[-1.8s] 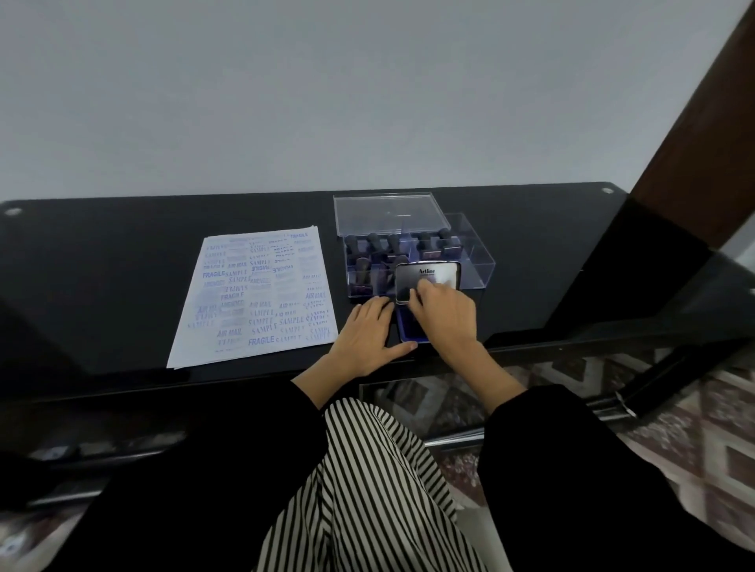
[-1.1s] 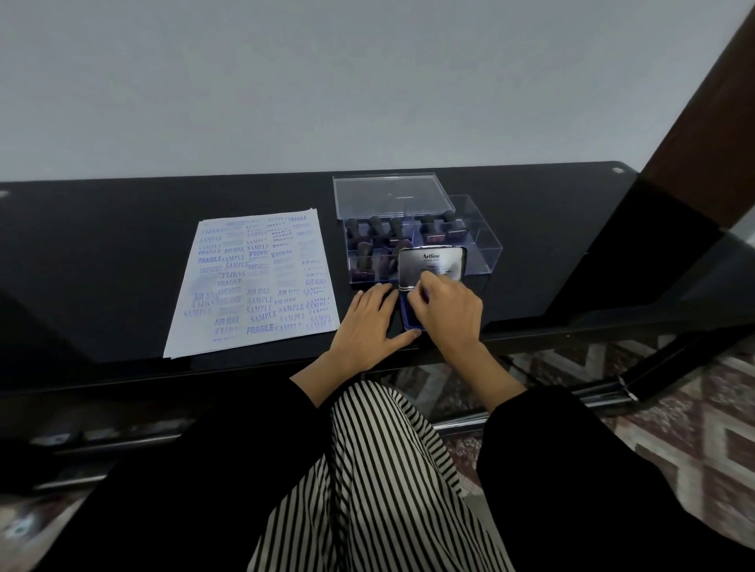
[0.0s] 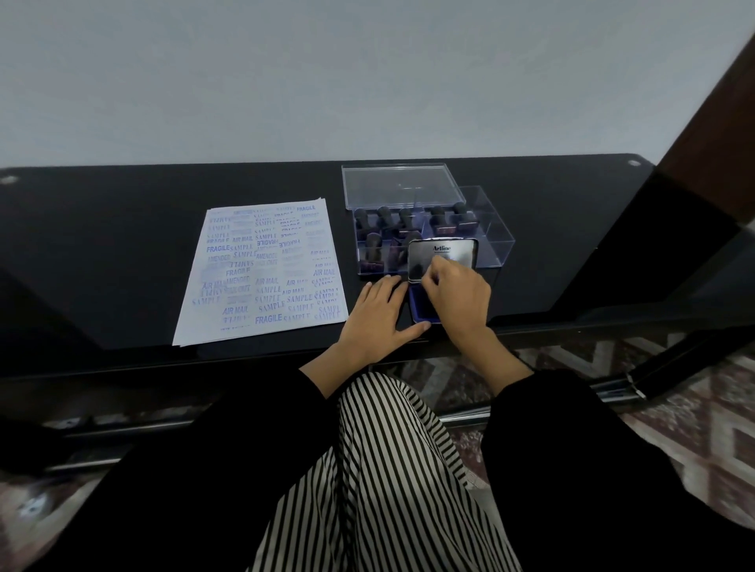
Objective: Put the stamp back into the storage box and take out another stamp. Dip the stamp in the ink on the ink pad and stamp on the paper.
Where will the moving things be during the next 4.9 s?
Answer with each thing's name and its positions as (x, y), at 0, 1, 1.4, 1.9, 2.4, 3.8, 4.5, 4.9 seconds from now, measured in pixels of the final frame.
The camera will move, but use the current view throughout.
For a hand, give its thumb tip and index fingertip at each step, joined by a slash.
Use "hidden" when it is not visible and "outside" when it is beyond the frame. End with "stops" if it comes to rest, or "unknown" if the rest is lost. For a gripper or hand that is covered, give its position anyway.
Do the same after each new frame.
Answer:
black rubber stamp with purple-topped handle: (433, 278) (432, 272) (437, 290) (434, 273) (431, 261) (194, 295) (201, 295) (206, 293)
left hand: (426, 320)/(406, 276) (426, 319)/(405, 276) (426, 319)/(405, 276) (427, 320)/(405, 278) (384, 293)/(379, 266) (182, 292)/(187, 269) stops
right hand: (433, 277)/(439, 286) (436, 258)/(441, 273) (433, 284)/(440, 299) (435, 258)/(442, 277) (427, 247)/(435, 268) (186, 275)/(197, 288) (192, 275)/(200, 284) (193, 275)/(203, 281)

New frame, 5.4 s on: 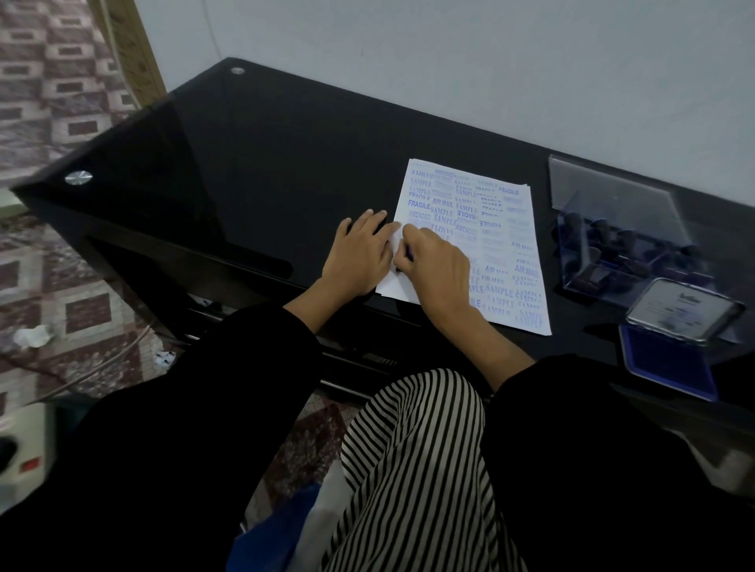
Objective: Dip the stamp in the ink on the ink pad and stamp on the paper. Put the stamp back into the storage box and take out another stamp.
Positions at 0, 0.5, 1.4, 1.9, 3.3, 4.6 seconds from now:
black rubber stamp with purple-topped handle: (407, 251) (406, 252) (438, 243) (525, 224) (625, 253) (609, 267)
left hand: (387, 238)/(392, 218) (387, 237)/(394, 217) (386, 236)/(395, 215) (387, 238)/(392, 221) (602, 242)/(610, 224) (596, 240)/(599, 222)
right hand: (407, 246)/(409, 253) (406, 247)/(413, 259) (444, 221)/(457, 233) (536, 195)/(551, 202) (634, 226)/(637, 247) (595, 256)/(616, 250)

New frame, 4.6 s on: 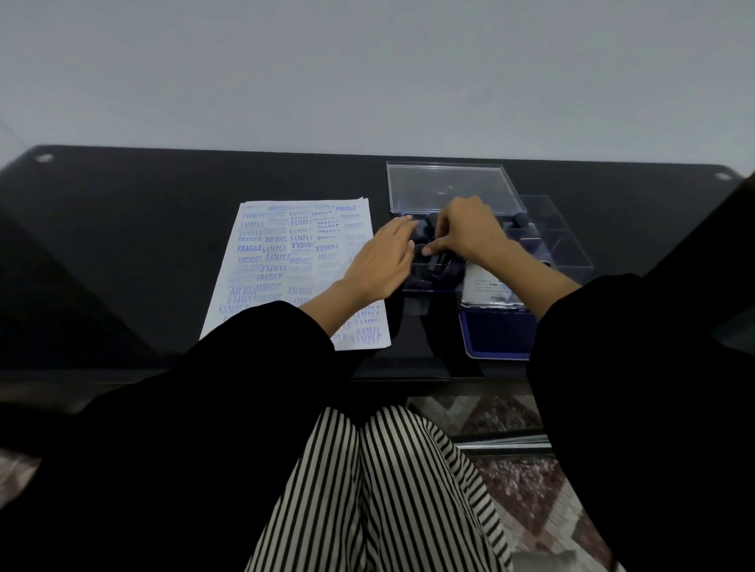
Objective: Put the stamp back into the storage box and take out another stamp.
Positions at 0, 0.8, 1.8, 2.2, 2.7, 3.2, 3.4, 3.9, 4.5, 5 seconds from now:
black rubber stamp with purple-topped handle: hidden hidden (448, 215) (516, 247) (509, 303) (498, 316) (499, 319) (494, 331) (497, 323) (493, 298)
left hand: (409, 240)/(413, 220) (411, 239)/(415, 222) (413, 221)/(421, 202) (436, 248)/(445, 241) (499, 371)/(467, 303) (503, 373)/(473, 306) (500, 369)/(468, 306) (480, 353)/(457, 301) stops
right hand: (420, 253)/(440, 241) (427, 255)/(432, 242) (434, 208)/(453, 193) (505, 242)/(520, 222) (495, 318)/(500, 300) (491, 299)/(498, 313) (489, 300)/(504, 319) (488, 326)/(499, 338) (491, 316)/(501, 331) (492, 290)/(498, 305)

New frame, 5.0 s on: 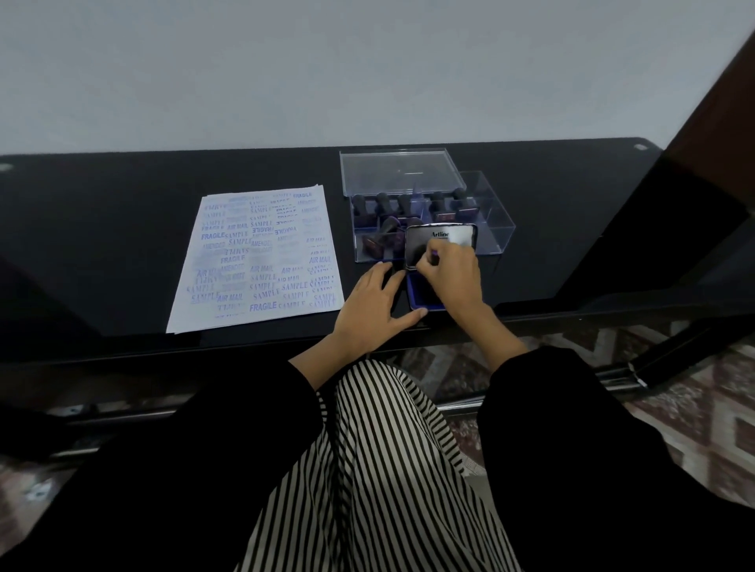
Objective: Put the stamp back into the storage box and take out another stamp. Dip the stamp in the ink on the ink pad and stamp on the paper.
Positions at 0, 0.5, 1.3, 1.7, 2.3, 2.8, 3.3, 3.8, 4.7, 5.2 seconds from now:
black rubber stamp with purple-topped handle: (432, 259) (434, 288) (435, 292) (433, 298) (432, 263) (432, 269) (435, 285) (412, 231) (191, 290) (186, 298)
left hand: (423, 306)/(401, 264) (423, 306)/(401, 265) (421, 305)/(401, 265) (420, 306)/(400, 264) (422, 306)/(400, 265) (423, 305)/(400, 265) (422, 305)/(401, 264) (347, 272)/(345, 242) (177, 279)/(181, 255) (179, 281)/(183, 258)
right hand: (430, 252)/(436, 265) (435, 277)/(434, 290) (437, 277)/(435, 293) (437, 278)/(437, 299) (431, 250)/(436, 269) (433, 254)/(436, 272) (437, 268)/(437, 284) (399, 211)/(406, 237) (176, 269)/(199, 284) (177, 284)/(186, 291)

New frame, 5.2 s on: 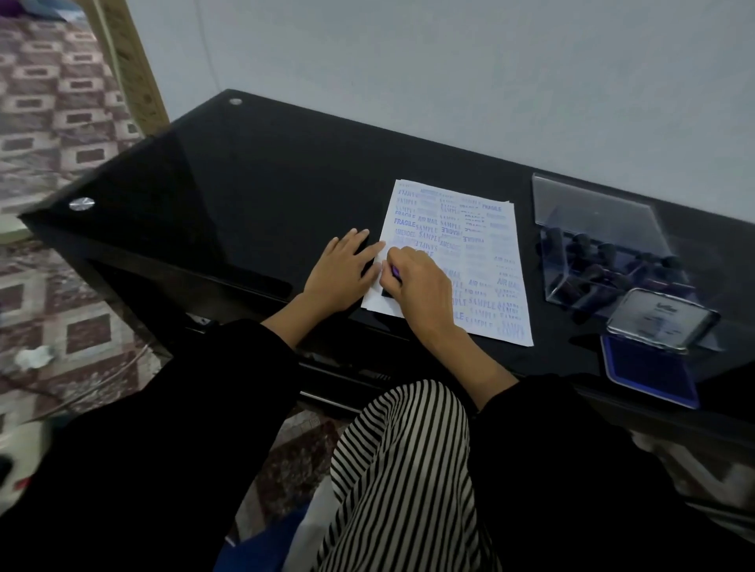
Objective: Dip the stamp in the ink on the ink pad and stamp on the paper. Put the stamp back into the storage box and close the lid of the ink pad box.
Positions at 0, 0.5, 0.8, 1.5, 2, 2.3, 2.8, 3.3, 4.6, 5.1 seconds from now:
black rubber stamp with purple-topped handle: (392, 281) (392, 279) (394, 276) (391, 282) (436, 256) (448, 276) (542, 285) (607, 238) hidden hidden
left hand: (376, 259)/(380, 236) (375, 260)/(380, 237) (376, 258)/(380, 237) (375, 260)/(379, 237) (375, 259)/(380, 236) (376, 260)/(379, 238) (441, 271)/(454, 248) (565, 262)/(567, 229) (604, 298)/(594, 233) (603, 300)/(592, 236)
right hand: (386, 264)/(398, 276) (389, 268)/(395, 282) (388, 251)/(402, 269) (387, 268)/(395, 286) (438, 231)/(442, 249) (449, 250)/(457, 270) (541, 255)/(550, 264) (605, 236)/(601, 239) (587, 279)/(577, 264) (584, 260)/(592, 259)

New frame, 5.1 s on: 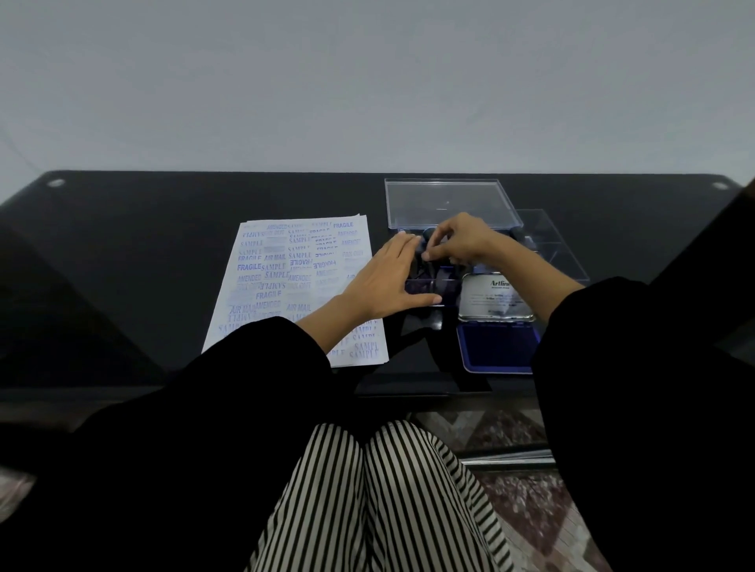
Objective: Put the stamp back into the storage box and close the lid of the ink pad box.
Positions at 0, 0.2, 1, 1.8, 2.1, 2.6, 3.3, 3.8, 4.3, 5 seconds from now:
Artline ink pad with hinged lid: (498, 322) (498, 322) (498, 322) (498, 322) (498, 322) (498, 322) (508, 345) (502, 346) (502, 343) (544, 282)
left hand: (442, 294)/(420, 234) (442, 296)/(418, 234) (440, 299)/(418, 235) (440, 299)/(418, 237) (445, 298)/(421, 237) (492, 295)/(482, 265) (487, 348)/(499, 330) (480, 367)/(483, 344) (482, 348)/(476, 321) (555, 317)/(531, 272)
right hand: (421, 258)/(430, 255) (425, 253)/(437, 250) (457, 254)/(463, 245) (446, 262)/(460, 256) (443, 259)/(457, 258) (507, 256)/(502, 263) (547, 350)/(534, 336) (528, 367)/(530, 366) (517, 372)/(534, 334) (568, 313)/(580, 281)

